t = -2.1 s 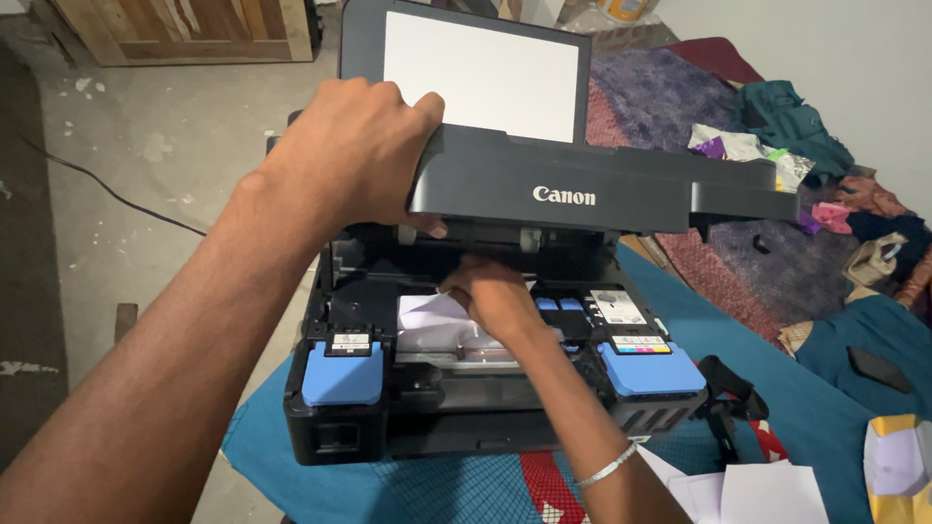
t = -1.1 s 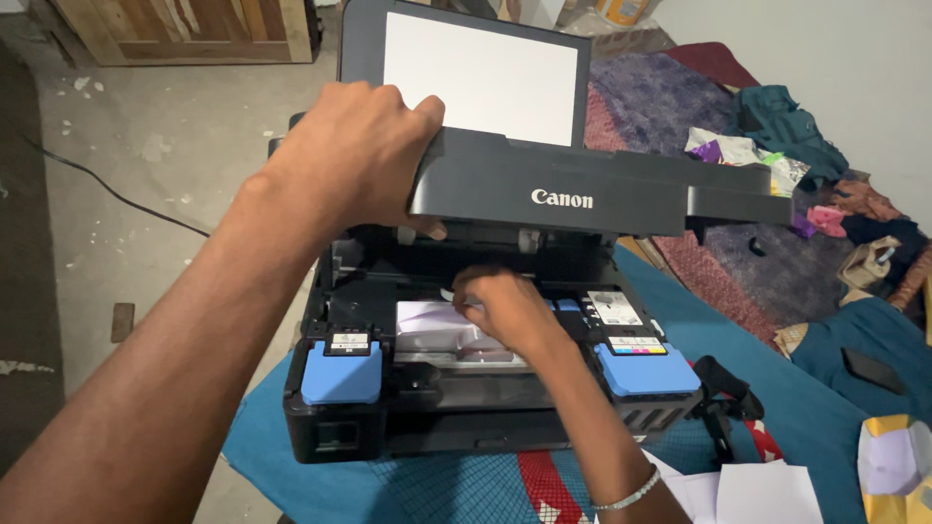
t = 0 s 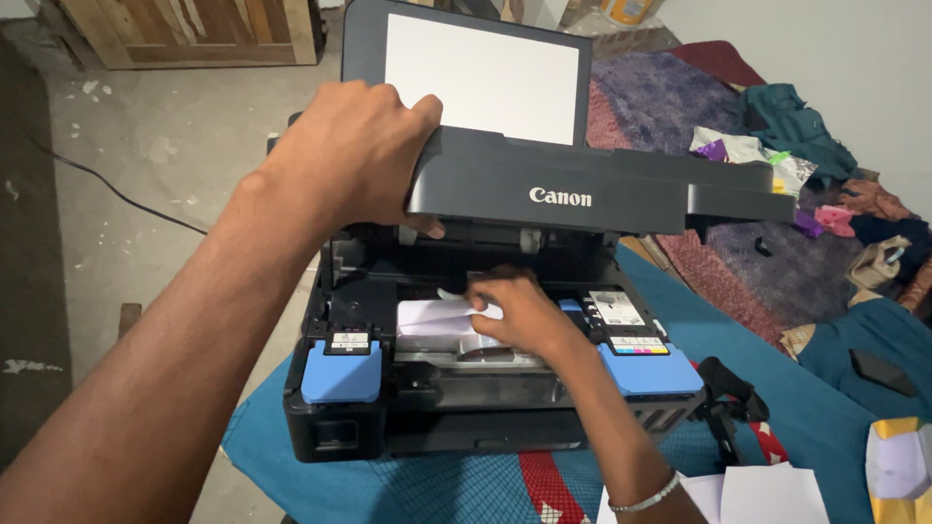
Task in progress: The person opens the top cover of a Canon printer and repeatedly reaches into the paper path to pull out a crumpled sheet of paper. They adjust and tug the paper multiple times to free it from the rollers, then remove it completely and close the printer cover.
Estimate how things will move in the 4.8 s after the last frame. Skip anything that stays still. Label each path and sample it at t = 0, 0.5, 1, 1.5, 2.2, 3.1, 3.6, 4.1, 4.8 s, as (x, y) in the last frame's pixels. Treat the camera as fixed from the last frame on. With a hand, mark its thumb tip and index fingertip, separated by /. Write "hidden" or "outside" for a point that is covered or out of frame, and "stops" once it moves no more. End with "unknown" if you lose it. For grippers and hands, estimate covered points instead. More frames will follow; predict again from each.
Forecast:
white folded sheet of paper: (446, 319) (451, 318) (455, 317) (463, 323) (462, 325) (456, 313) stops
right hand: (481, 322)/(484, 313) (495, 318)/(486, 303) (490, 342)/(486, 324) (481, 359)/(479, 347) (479, 362)/(483, 350) (486, 338)/(488, 328) (505, 321)/(510, 312) (524, 322)/(517, 301) (522, 332)/(515, 317)

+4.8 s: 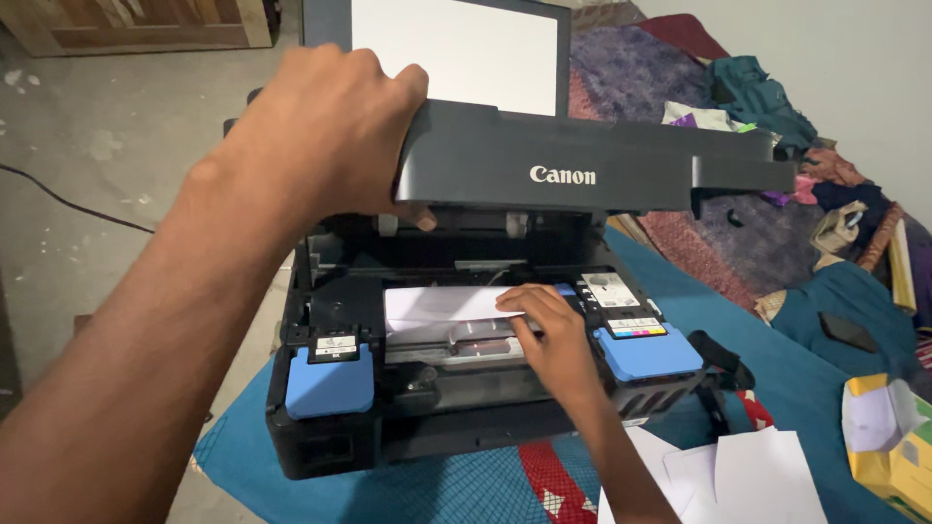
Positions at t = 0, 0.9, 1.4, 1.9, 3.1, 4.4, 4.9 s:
white folded sheet of paper: (449, 306) (449, 308) (450, 308) (456, 307) (452, 298) (425, 308) (427, 312)
right hand: (513, 320)/(506, 305) (510, 320)/(501, 304) (522, 319)/(509, 297) (530, 302)/(521, 283) (426, 311)/(409, 304) (451, 305)/(435, 294) (438, 319)/(435, 309)

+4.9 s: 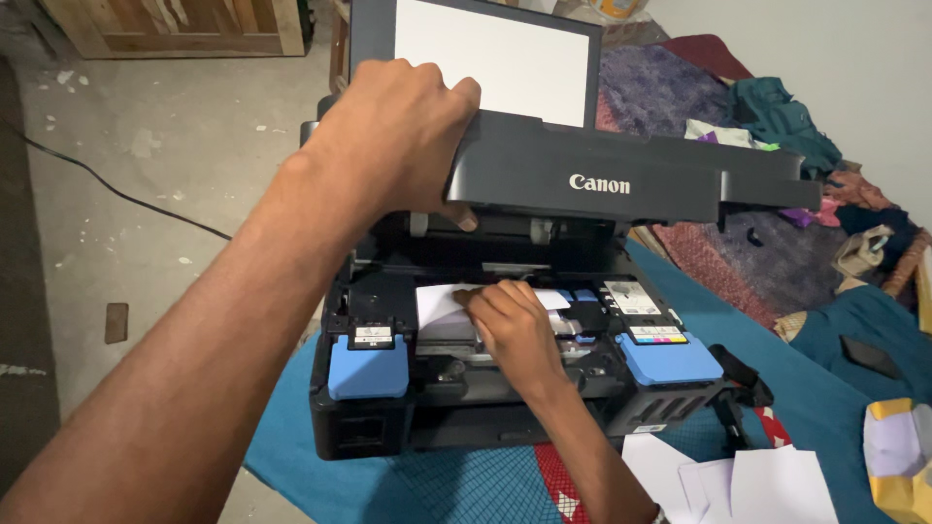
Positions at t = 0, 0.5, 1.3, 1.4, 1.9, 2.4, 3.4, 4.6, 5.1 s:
white folded sheet of paper: (459, 307) (471, 305) (465, 306) (465, 305) (469, 304) (477, 296) (478, 293) (468, 337) (469, 322)
right hand: (469, 314)/(467, 305) (470, 317)/(461, 309) (490, 296)/(491, 284) (487, 301)/(488, 291) (506, 289)/(517, 281) (535, 284)/(536, 260) (531, 278)/(535, 258) (508, 336)/(498, 326) (517, 320)/(510, 299)

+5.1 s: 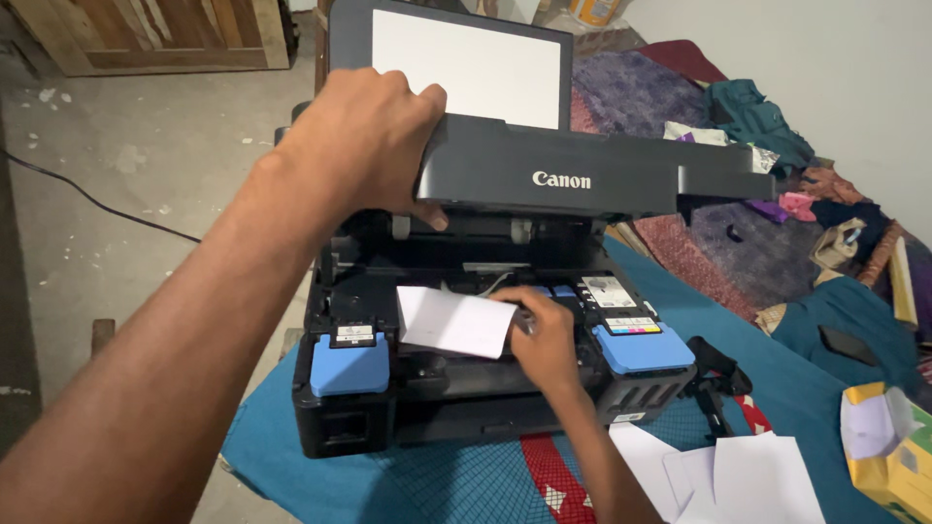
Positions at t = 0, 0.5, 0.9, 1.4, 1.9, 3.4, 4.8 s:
white folded sheet of paper: (454, 320) (459, 300) (463, 294) (464, 293) (462, 294) (466, 291) (458, 300)
right hand: (501, 317)/(493, 296) (508, 293)/(503, 270) (513, 281)/(516, 269) (517, 275)/(518, 260) (514, 288)/(530, 259) (521, 284)/(524, 268) (512, 286)/(517, 269)

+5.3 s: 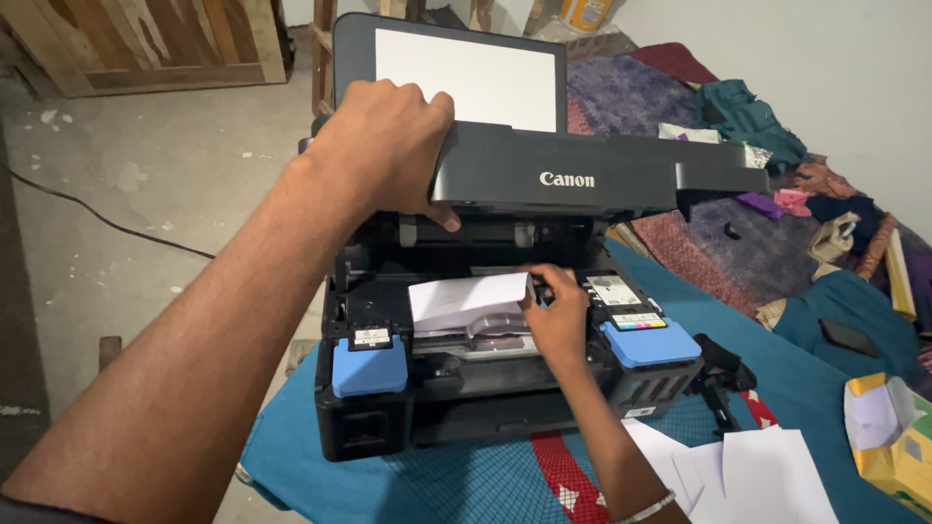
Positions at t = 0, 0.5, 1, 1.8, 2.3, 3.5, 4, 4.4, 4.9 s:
white folded sheet of paper: (467, 300) (466, 302) (465, 302) (463, 305) (467, 306) (468, 307) (462, 312) stops
right hand: (517, 287)/(521, 269) (517, 292)/(516, 277) (516, 299)/(513, 279) (511, 298)/(512, 283) (520, 299)/(513, 286) (507, 311)/(495, 286) (494, 319)/(488, 298) (495, 319)/(489, 301) (497, 308)/(493, 296)

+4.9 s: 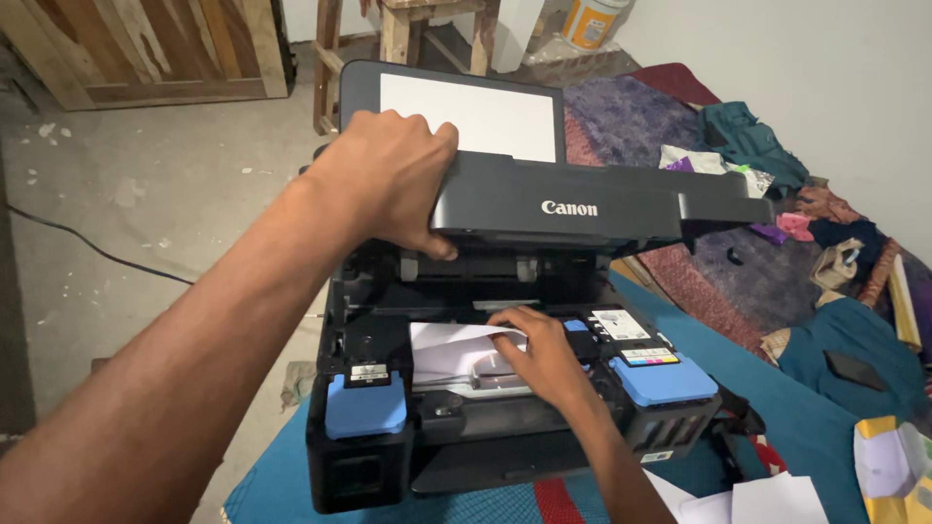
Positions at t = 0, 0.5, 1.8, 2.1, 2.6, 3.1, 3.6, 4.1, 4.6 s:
white folded sheet of paper: (459, 348) (461, 346) (459, 344) (461, 344) (467, 335) stops
left hand: (442, 263)/(414, 160) (452, 269)/(411, 163) (465, 247)/(417, 153) (463, 249)/(425, 149) (474, 246)/(440, 151) (463, 246)/(426, 152) stops
right hand: (497, 339)/(493, 326) (499, 338)/(497, 327) (498, 336)/(494, 320) (505, 338)/(496, 321) (511, 336)/(506, 312) (524, 325)/(517, 305) (541, 311)/(525, 294) (532, 295)/(521, 277) (525, 295)/(530, 265)

